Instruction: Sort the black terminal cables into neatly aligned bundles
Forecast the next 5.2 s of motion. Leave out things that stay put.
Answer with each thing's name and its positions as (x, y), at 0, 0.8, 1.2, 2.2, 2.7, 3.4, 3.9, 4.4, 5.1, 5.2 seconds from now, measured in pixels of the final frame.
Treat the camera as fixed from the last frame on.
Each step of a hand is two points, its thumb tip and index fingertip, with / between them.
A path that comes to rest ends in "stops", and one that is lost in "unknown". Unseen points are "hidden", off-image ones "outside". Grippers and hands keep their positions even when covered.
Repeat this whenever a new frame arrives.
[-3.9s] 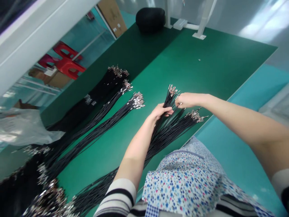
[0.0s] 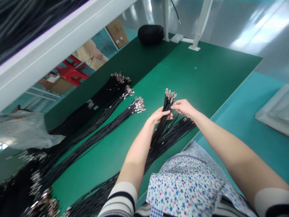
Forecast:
left hand: (172, 111)/(170, 109) (169, 106)/(165, 110) (173, 108)/(171, 110) (172, 109)/(168, 110) (174, 111)/(172, 111) (173, 110)/(169, 110) (172, 112)/(168, 111) (176, 114)/(172, 112) stops
right hand: (171, 106)/(173, 107) (180, 116)/(179, 118) (175, 109)/(174, 110) (179, 114)/(177, 115) (178, 106)/(176, 108) (171, 101)/(174, 103) (180, 109)/(177, 109) (183, 113)/(182, 115) (188, 122)/(185, 122) (187, 121)/(186, 121)

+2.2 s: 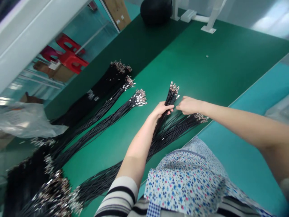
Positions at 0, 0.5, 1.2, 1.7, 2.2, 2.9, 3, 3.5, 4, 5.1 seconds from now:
bundle of black terminal cables: (162, 118) (164, 122) (164, 121) (163, 120) (165, 122) stops
left hand: (175, 106)/(172, 107) (178, 109)/(175, 108) (177, 108)/(173, 107) (176, 109)/(171, 107) (179, 112)/(176, 109) (181, 111)/(175, 111) (181, 111)/(175, 111) (180, 111)/(176, 111) (179, 110)/(178, 110) (181, 113)/(179, 112)
right hand: (183, 111)/(181, 112) (183, 104)/(181, 106) (176, 97)/(179, 100) (184, 106)/(182, 105) (188, 111)/(187, 113) (192, 120)/(189, 119) (191, 118)/(190, 119) (192, 115)/(192, 118) (182, 105)/(184, 108) (185, 113)/(187, 115)

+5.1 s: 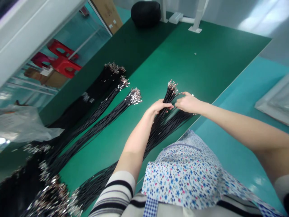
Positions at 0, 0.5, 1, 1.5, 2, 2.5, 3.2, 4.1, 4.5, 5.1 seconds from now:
right hand: (178, 106)/(179, 107) (183, 114)/(181, 113) (181, 101)/(181, 102) (188, 103)/(184, 103) (191, 106)/(191, 107) (184, 99)/(181, 100) (178, 93)/(178, 95) (188, 106)/(186, 107) (176, 95)/(175, 97) (186, 106)/(183, 107)

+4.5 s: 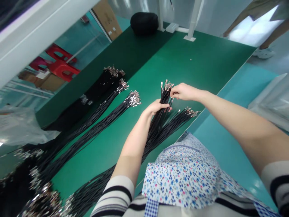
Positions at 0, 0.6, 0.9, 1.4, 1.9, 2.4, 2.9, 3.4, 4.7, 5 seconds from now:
right hand: (174, 96)/(173, 98) (183, 107)/(181, 108) (180, 107)/(179, 107) (173, 101)/(174, 102) (168, 93)/(170, 93) (180, 113)/(180, 114) (187, 103)/(186, 105) (183, 108)/(181, 108) (191, 113)/(189, 114) (188, 115)/(189, 116)

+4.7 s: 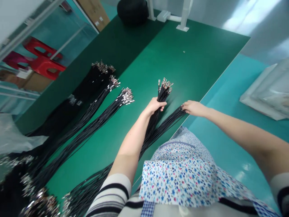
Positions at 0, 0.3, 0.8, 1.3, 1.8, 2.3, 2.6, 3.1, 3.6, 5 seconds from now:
right hand: (185, 108)/(184, 109) (182, 110)/(184, 112) (166, 94)/(166, 95) (167, 80)/(163, 86) (181, 109)/(179, 110) (175, 102)/(172, 103) (170, 98)/(167, 99) (170, 88)/(168, 88) (182, 103)/(180, 104) (181, 112)/(180, 112)

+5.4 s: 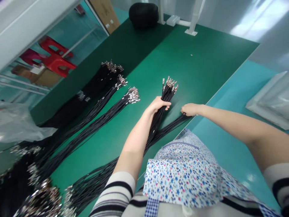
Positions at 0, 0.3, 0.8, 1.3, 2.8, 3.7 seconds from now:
bundle of black terminal cables: (159, 115) (159, 115) (159, 115) (159, 114) (160, 115) (154, 120)
right hand: (187, 114)/(186, 116) (183, 109)/(182, 110) (174, 102)/(174, 104) (176, 96)/(176, 99) (183, 110)/(182, 110) (177, 129)/(169, 115)

